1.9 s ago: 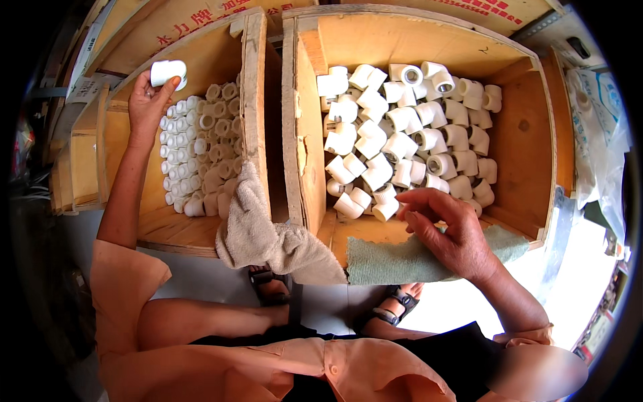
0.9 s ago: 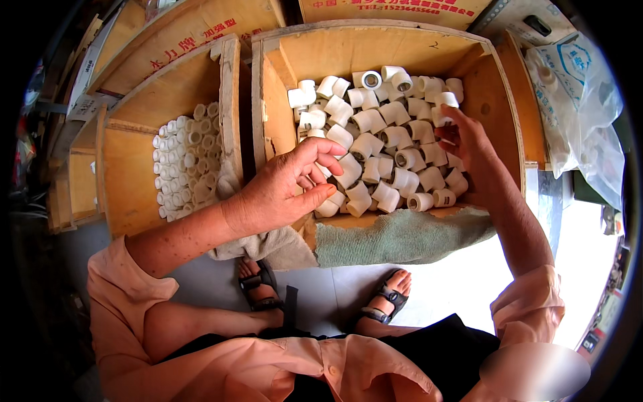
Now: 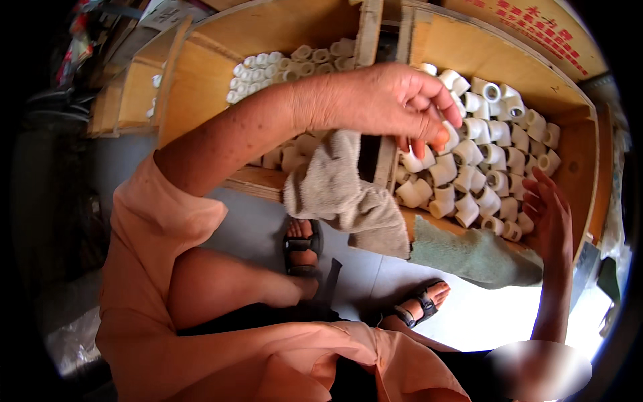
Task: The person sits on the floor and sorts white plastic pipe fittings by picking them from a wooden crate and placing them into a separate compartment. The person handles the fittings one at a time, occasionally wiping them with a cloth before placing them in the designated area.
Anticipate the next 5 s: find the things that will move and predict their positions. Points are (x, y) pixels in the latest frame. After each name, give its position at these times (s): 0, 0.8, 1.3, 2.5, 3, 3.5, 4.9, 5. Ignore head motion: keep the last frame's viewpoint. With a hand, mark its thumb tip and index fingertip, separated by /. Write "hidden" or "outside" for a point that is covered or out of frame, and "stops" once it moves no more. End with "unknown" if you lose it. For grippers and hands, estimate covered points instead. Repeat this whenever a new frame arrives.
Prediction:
white plastic elbow fitting: (249, 157) (249, 157) (244, 158) (348, 121) (440, 200) (469, 201) hidden hidden
left hand: (440, 135)/(449, 124) (269, 107)/(266, 107) (257, 169)/(254, 158) (305, 134)/(347, 106) (417, 215)/(466, 190) (435, 217)/(490, 182) (272, 147)/(268, 138) (275, 145)/(271, 134)
right hand: (543, 183)/(533, 171) (486, 215)/(479, 205) (486, 215)/(479, 205) (480, 216)/(476, 201) (461, 240)/(471, 181) (476, 228)/(484, 168) (538, 195)/(539, 186) (536, 193)/(537, 185)

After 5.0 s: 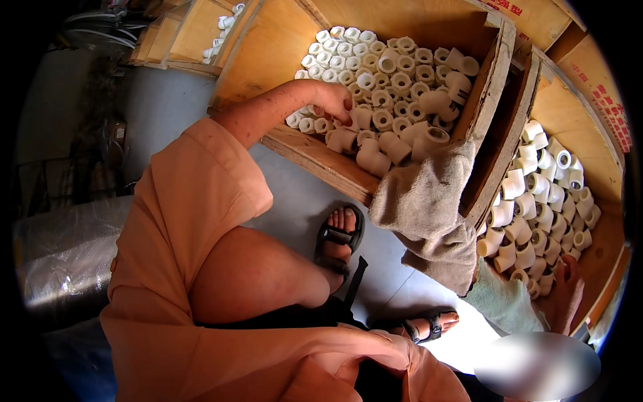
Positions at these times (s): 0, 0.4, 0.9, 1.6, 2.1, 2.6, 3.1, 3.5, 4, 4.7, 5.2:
white plastic elbow fitting: (360, 119) (359, 117) (357, 86) (534, 194) (513, 279) (556, 287) stops
white plastic elbow fitting: (342, 140) (342, 140) (342, 140) (342, 140) (342, 140) (342, 140) (342, 140) (342, 140) (342, 140) (344, 141) (377, 104)
left hand: (349, 127)/(345, 114) (355, 131)/(356, 111) (357, 93)/(361, 84) (539, 196)/(537, 174) (528, 265)/(520, 256) (524, 264)/(521, 245) (537, 247)/(531, 231) (474, 78)/(470, 87) (354, 131)/(357, 128) (342, 153)/(358, 131) (373, 101)/(384, 95)
right hand: (563, 265)/(567, 258) (563, 263)/(565, 255) (562, 261)/(564, 253) (560, 265)/(568, 232) (506, 294)/(540, 265) (556, 293)/(564, 277) (562, 286)/(566, 280) (568, 279)/(570, 277) (568, 276)/(569, 273) (568, 276)/(569, 272) (571, 273)/(572, 267)

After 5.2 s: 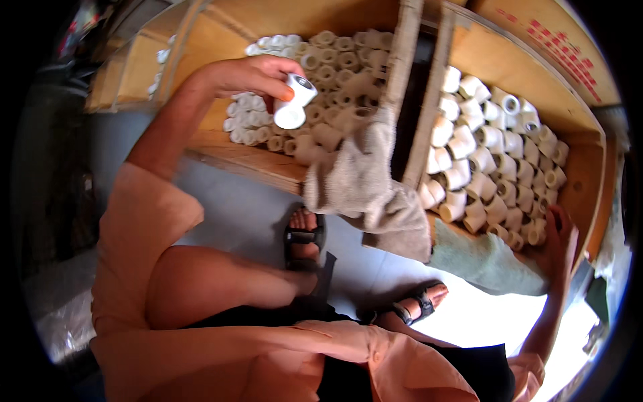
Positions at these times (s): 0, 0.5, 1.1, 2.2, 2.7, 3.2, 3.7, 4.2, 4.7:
white plastic elbow fitting: (293, 100) (528, 212) (526, 217) hidden hidden hidden hidden hidden hidden
white plastic elbow fitting: (327, 136) (327, 136) (327, 136) (327, 136) (327, 136) (328, 138) (328, 87) (391, 88) (544, 194)
left hand: (293, 100)/(307, 92) (509, 195)/(498, 172) (519, 162)/(508, 152) (309, 97)/(307, 100) (314, 140)/(320, 125) (325, 148)/(330, 130) (325, 83)/(332, 88) (367, 59)/(408, 85) (520, 132)/(535, 163)
right hand: (550, 215)/(551, 208) (527, 243)/(545, 165) (526, 221)/(531, 196) (542, 205)/(542, 193) (545, 202)/(543, 194) (546, 200)/(544, 192) (544, 198)/(542, 189) (551, 192)/(552, 180) (533, 236)/(558, 151)

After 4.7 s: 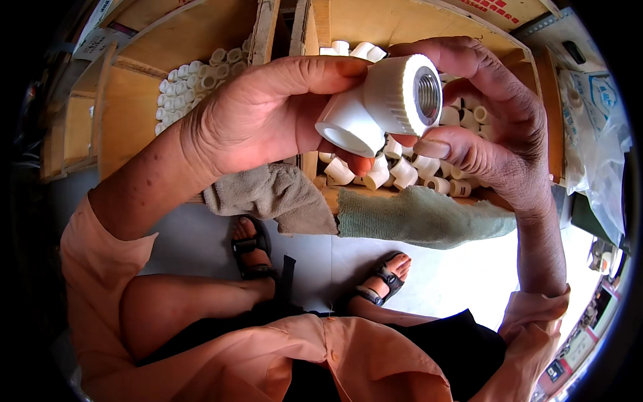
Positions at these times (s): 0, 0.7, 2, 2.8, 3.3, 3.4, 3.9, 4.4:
white plastic elbow fitting: (385, 104) (473, 131) hidden (465, 126) stops
white plastic elbow fitting: hidden hidden (255, 80) (266, 27) (389, 145) (385, 143) (378, 159) (380, 162)
left hand: (338, 56)/(399, 84) (278, 24)/(318, 35) (252, 95)/(254, 70) (250, 44)/(269, 26) (380, 162)/(399, 125) (380, 163)/(398, 124) (387, 192)/(406, 134) (391, 185)/(400, 144)
right hand: (423, 164)/(418, 57) (477, 124)/(478, 113) (471, 131)/(465, 119) (496, 100)/(490, 85) (410, 178)/(400, 131) (409, 179)/(400, 131) (393, 204)/(394, 134) (385, 207)/(394, 140)

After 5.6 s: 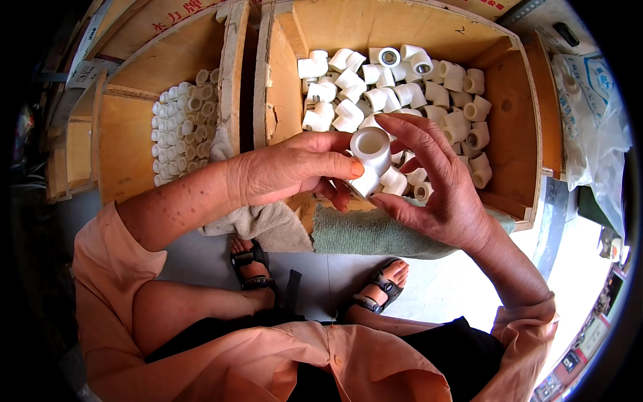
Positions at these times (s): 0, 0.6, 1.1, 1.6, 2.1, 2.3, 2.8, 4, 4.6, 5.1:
white plastic elbow fitting: (368, 160) (366, 173) (443, 87) (454, 97) (441, 93) (441, 93) (441, 93) (441, 93) (441, 93) hidden
white plastic elbow fitting: (221, 177) (221, 177) (221, 177) (221, 177) (221, 177) (221, 177) (221, 177) (199, 140) (306, 232) (411, 95)
left hand: (361, 166)/(376, 162) (353, 191)/(363, 148) (353, 187)/(368, 140) (347, 190)/(367, 148) (330, 128)/(349, 96) (239, 41)/(256, 28) (199, 88)/(208, 85) (194, 159)/(202, 142) (287, 275)/(312, 228) (258, 385)/(225, 344)
right hand: (378, 200)/(381, 121) (378, 195)/(374, 156) (446, 97)/(448, 77) (462, 95)/(463, 86) (464, 96)/(467, 93) (471, 103)/(472, 86) (424, 148)/(414, 131) (411, 156)/(401, 144) (326, 269)/(311, 166) (412, 115)/(429, 99)

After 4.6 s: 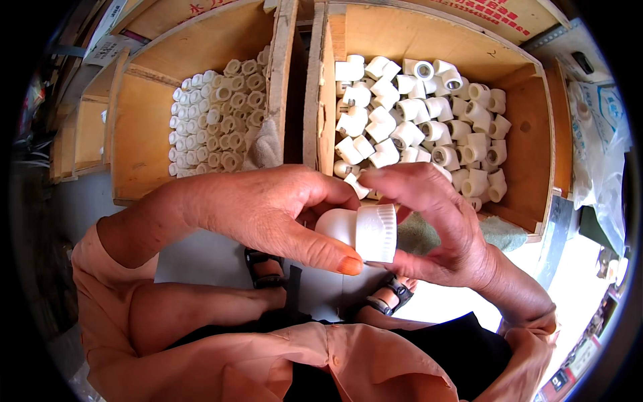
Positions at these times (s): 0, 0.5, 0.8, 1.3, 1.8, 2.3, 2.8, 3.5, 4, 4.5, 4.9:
white plastic elbow fitting: (359, 232) (446, 111) (447, 113) (453, 116) (451, 114) (453, 113) (453, 114) hidden hidden hidden hidden
left hand: (344, 274)/(360, 229) (349, 382)/(349, 344) outside/(207, 383) outside unknown
right hand: (377, 268)/(379, 170) (444, 129)/(458, 115) (453, 116)/(462, 104) (450, 129)/(458, 121) (450, 134)/(459, 123) (458, 130)/(463, 116) (455, 131)/(464, 120) (449, 105)/(466, 100) (457, 105)/(468, 108) (420, 190)/(425, 189) (416, 201)/(415, 201)

